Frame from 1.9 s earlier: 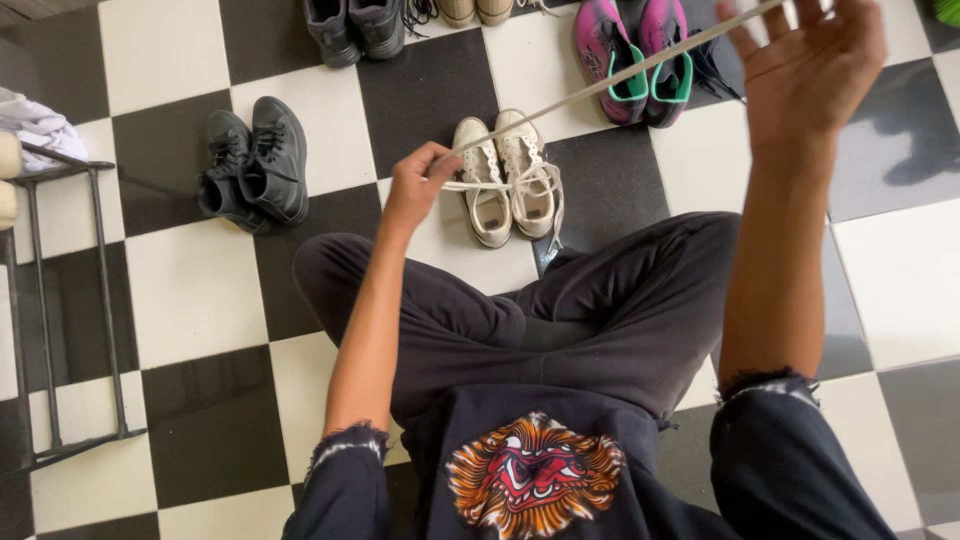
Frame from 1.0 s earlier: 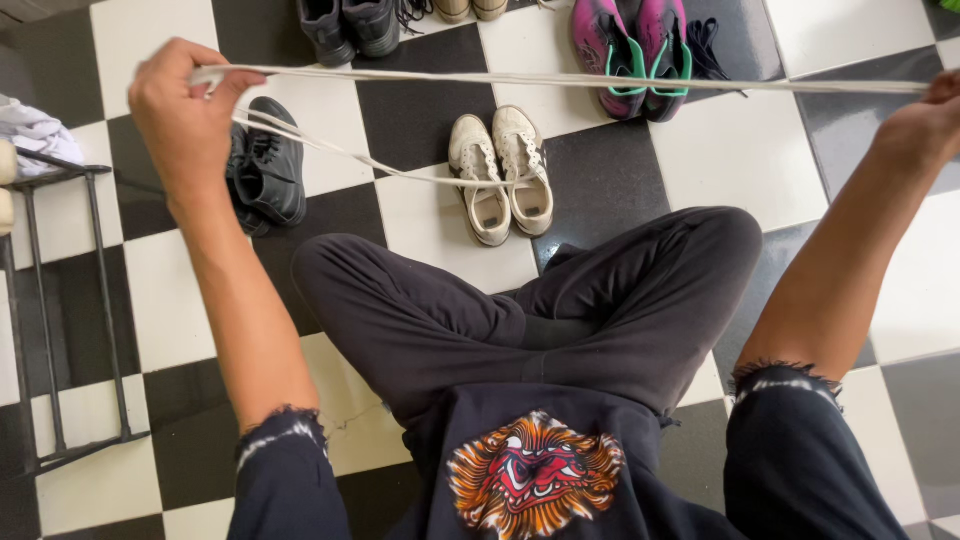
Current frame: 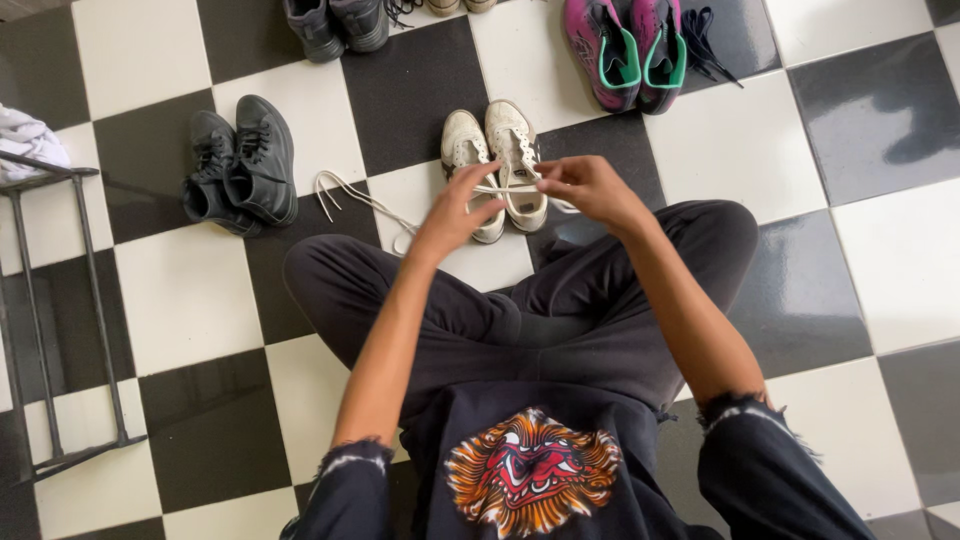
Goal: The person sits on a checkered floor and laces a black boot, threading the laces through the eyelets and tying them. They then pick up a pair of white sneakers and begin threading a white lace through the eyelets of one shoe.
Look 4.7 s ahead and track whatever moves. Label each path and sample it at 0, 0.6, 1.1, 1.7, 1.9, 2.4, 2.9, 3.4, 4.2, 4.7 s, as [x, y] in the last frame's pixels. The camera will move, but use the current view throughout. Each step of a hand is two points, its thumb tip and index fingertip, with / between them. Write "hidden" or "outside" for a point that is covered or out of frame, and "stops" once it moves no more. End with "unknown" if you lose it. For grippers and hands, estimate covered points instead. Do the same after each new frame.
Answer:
white shoelace: [398, 222] [416, 218] [412, 217] [393, 219] [394, 212] [316, 147] [416, 187] [407, 190] [408, 193] [411, 183]
white shoelace: [537, 189] [600, 141] [632, 212] [580, 216] [560, 181] [777, 95] [557, 188] [574, 206] [616, 154] [573, 204]
left hand: [501, 206]/[491, 170] [414, 127]/[431, 142] [417, 191]/[416, 153] [476, 208]/[475, 204] [449, 164]/[451, 169] [267, 115]/[275, 125] [401, 165]/[379, 133] [434, 209]/[444, 189] [466, 203]/[447, 173] [419, 159]/[409, 165]
right hand: [541, 182]/[548, 192] [693, 87]/[683, 110] [741, 85]/[773, 67] [510, 200]/[512, 195] [572, 151]/[569, 160] [876, 86]/[863, 92] [554, 162]/[567, 142] [487, 184]/[487, 180] [619, 121]/[621, 135] [573, 170]/[582, 173]

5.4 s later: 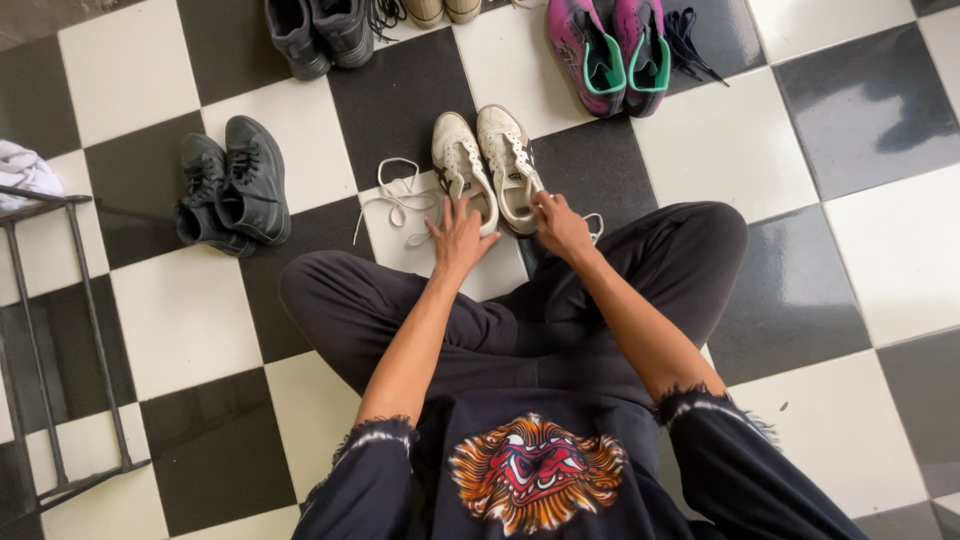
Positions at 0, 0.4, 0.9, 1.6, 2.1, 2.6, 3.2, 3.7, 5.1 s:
white sneaker (left shoe): [463, 170] [417, 180] stops
white sneaker (right shoe): [510, 166] [496, 174] [486, 183] [486, 183] [486, 183] [486, 183] [486, 183] [486, 183] [496, 178]
white shoelace: [593, 226] [593, 226] [593, 226] [534, 210] [601, 162] [558, 201] [559, 187] [581, 203] [574, 207]
left hand: [500, 239]/[478, 220] [454, 242]/[437, 227] [474, 233]/[445, 204] [511, 214]/[520, 207] [439, 218]/[445, 225] [506, 199]/[500, 205] [439, 209]/[436, 212] [499, 199]/[490, 183] [500, 170]/[494, 156]
right hand: [534, 210]/[537, 203] [506, 220]/[507, 215] [521, 211]/[532, 182] [554, 168]/[520, 162] [746, 100]/[709, 90] [516, 204]/[517, 214] [627, 169]/[621, 191] [505, 197]/[497, 198] [507, 145]/[512, 143]

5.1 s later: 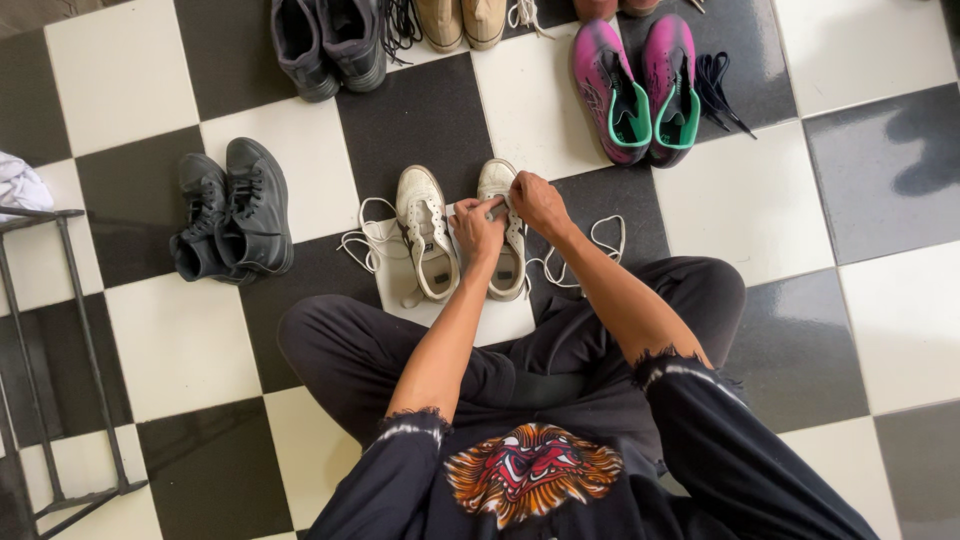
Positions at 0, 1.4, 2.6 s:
white sneaker (right shoe): [504, 229] [508, 208] [499, 249]
white shoelace: [578, 255] [581, 247] [502, 217]
left hand: [507, 215]/[501, 200] [506, 204]/[504, 195] [342, 152]/[333, 152]
right hand: [514, 190]/[519, 189] [518, 193]/[518, 190] [498, 228]/[486, 208]

